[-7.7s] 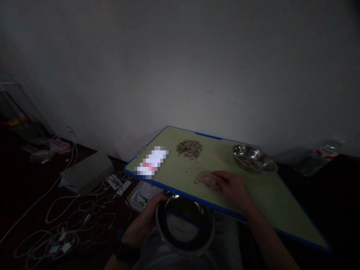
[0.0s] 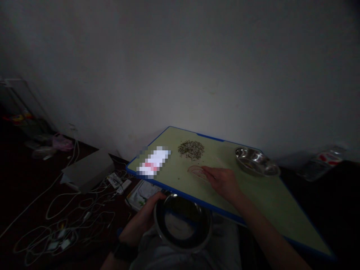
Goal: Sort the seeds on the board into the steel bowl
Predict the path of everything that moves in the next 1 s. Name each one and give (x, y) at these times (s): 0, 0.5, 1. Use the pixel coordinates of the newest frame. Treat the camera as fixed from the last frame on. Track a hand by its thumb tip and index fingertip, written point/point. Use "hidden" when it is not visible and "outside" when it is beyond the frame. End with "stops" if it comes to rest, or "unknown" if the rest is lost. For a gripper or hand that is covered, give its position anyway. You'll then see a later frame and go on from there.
right hand: (206, 173)/(202, 169) (206, 175)/(202, 170) (203, 185)/(199, 178)

